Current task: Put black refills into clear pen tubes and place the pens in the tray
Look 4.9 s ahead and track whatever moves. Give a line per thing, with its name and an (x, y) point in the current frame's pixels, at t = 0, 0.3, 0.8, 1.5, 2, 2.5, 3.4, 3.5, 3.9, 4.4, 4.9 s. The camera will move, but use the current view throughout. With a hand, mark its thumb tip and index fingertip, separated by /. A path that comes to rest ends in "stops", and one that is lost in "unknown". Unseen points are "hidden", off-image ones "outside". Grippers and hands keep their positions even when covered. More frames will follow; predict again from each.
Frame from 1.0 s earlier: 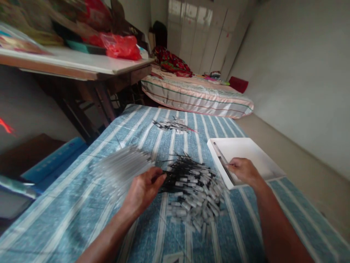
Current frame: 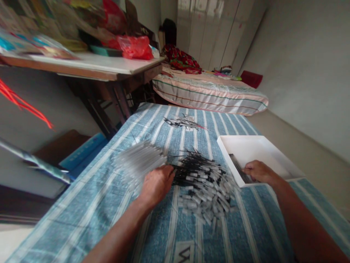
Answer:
clear pen tube: hidden hidden hidden hidden (174, 190) (175, 189) (175, 183) stops
left hand: (173, 174)/(173, 178) (171, 177)/(173, 179) (171, 179)/(173, 179) (173, 175)/(174, 178) (186, 184)/(184, 182) (189, 193)/(189, 190) (185, 179)/(185, 175) (184, 177)/(184, 174) (186, 180)/(188, 171) (186, 179)/(188, 176) (187, 179)/(188, 177)
right hand: (244, 170)/(248, 177) (231, 163)/(234, 170) (195, 190)/(197, 190) (212, 182)/(213, 187) (223, 175)/(223, 178) (225, 177)/(227, 182) (197, 181)/(196, 183) (196, 183)/(196, 185) (197, 185)/(196, 183) (195, 186)/(194, 186) (195, 176)/(194, 179)

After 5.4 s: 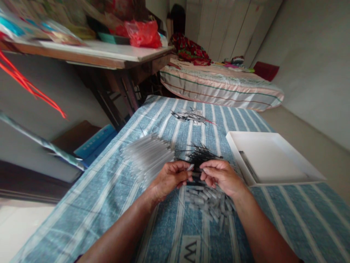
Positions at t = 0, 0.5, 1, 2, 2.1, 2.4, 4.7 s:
clear pen tube: (182, 176) (186, 178) (188, 180) (186, 180) (187, 180) (187, 178) (192, 174)
small grey end plug: (203, 169) (205, 170) (200, 173) (198, 177) (198, 176) (197, 176) hidden
left hand: (195, 174)/(196, 172) (198, 179)/(200, 178) (199, 180)/(201, 182) (199, 182)/(197, 191) (199, 182)/(196, 191) (198, 180)/(194, 189) (202, 180)/(194, 188)
right hand: (204, 170)/(200, 169) (206, 170)/(206, 169) (203, 173)/(202, 170) (201, 178)/(199, 178) (200, 178)/(199, 178) (199, 176)/(199, 179) (199, 173)/(206, 179)

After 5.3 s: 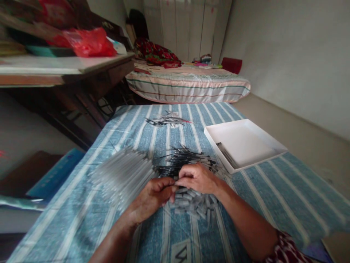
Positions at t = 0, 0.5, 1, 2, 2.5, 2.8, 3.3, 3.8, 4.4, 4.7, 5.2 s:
clear pen tube: (166, 188) (165, 189) (167, 189) (153, 180) (151, 177) (151, 177) (152, 176) (156, 171) (228, 147) (229, 154) (228, 157)
grey pen cap: hidden hidden hidden hidden (174, 195) (173, 192) (171, 185) (169, 179) hidden hidden hidden
left hand: (178, 188)/(176, 200) (179, 190)/(177, 201) (177, 190)/(180, 193) (162, 170)/(158, 177) (158, 169)/(157, 171) (159, 170)/(158, 173) (158, 169)/(156, 173) (163, 170)/(163, 174) (173, 177)/(171, 175) (171, 176)/(170, 176) (165, 178)/(168, 180)
right hand: (176, 182)/(184, 187) (177, 182)/(184, 188) (179, 179)/(188, 187) (184, 194)/(188, 194) (178, 196)/(179, 199) (176, 195)/(180, 197) (173, 188)/(175, 191) (172, 183)/(171, 189) (234, 153)/(234, 153) (234, 156)/(235, 161) (232, 154)/(235, 158)

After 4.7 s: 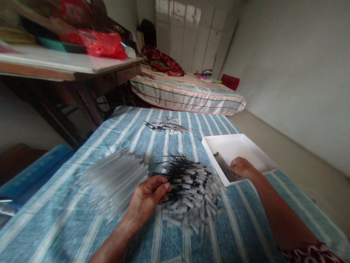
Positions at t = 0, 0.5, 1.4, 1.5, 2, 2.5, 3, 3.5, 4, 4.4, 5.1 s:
left hand: (169, 184)/(168, 184) (162, 186)/(164, 189) (146, 196)/(152, 196) (146, 197)/(152, 197) (157, 187)/(158, 190) (158, 185)/(161, 189) (158, 187)/(162, 190) (160, 206)/(163, 211) (164, 205)/(168, 209) (165, 200)/(169, 204) (167, 198)/(170, 204)
right hand: (231, 169)/(231, 173) (229, 166)/(232, 171) (179, 197)/(181, 200) (180, 197)/(181, 200) (194, 185)/(193, 189) (195, 185)/(196, 190) (196, 186)/(197, 191) (194, 189)/(197, 196) (188, 195)/(189, 201) (189, 191)/(184, 194) (189, 188)/(183, 189)

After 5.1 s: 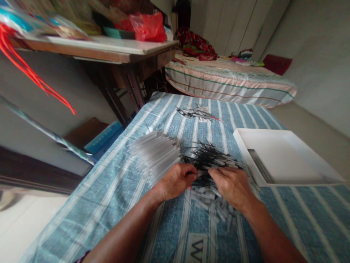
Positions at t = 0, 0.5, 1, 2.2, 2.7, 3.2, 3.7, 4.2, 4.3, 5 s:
clear pen tube: hidden (194, 172) (186, 164) (196, 177) (197, 179) stops
small grey end plug: hidden hidden hidden (213, 173) (209, 177) (207, 178) stops
left hand: (197, 178)/(199, 183) (201, 172)/(202, 171) (192, 160)/(193, 157) (205, 177)/(205, 174) (206, 180)/(208, 178) (205, 181)/(209, 182) (204, 182)/(207, 184) (205, 183)/(208, 184) (206, 183)/(208, 184) (205, 181)/(205, 183)
right hand: (217, 174)/(210, 173) (216, 174)/(208, 166) (214, 177)/(212, 181) (217, 176)/(214, 174) (214, 177)/(210, 175) (212, 178)/(208, 179) (208, 177)/(209, 184) (209, 177)/(211, 183) (209, 177)/(212, 184) (206, 178)/(208, 181)

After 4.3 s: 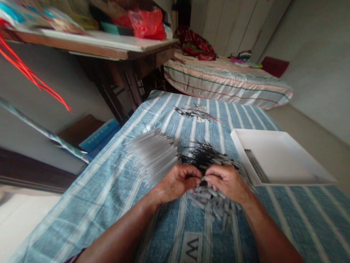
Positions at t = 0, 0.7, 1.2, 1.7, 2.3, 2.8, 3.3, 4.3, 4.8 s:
clear pen tube: (193, 180) (192, 180) (191, 177) (187, 168) (179, 167) (180, 160) (179, 156) (182, 159) (182, 159)
grey pen cap: hidden hidden hidden hidden hidden (204, 165) (205, 165) (197, 168) (195, 166)
left hand: (202, 183)/(204, 184) (201, 180)/(202, 183) (200, 181)/(202, 184) (192, 168)/(191, 172) (185, 155)/(180, 161) (181, 151)/(179, 154) (178, 149)/(174, 152) (182, 152)/(178, 155) (184, 154)/(180, 157)
right hand: (205, 177)/(208, 184) (203, 177)/(204, 180) (201, 175)/(204, 181) (210, 167)/(209, 171) (198, 174)/(198, 176) (204, 168)/(203, 169) (208, 169)/(208, 167) (200, 171)/(201, 171) (199, 169)/(200, 171)

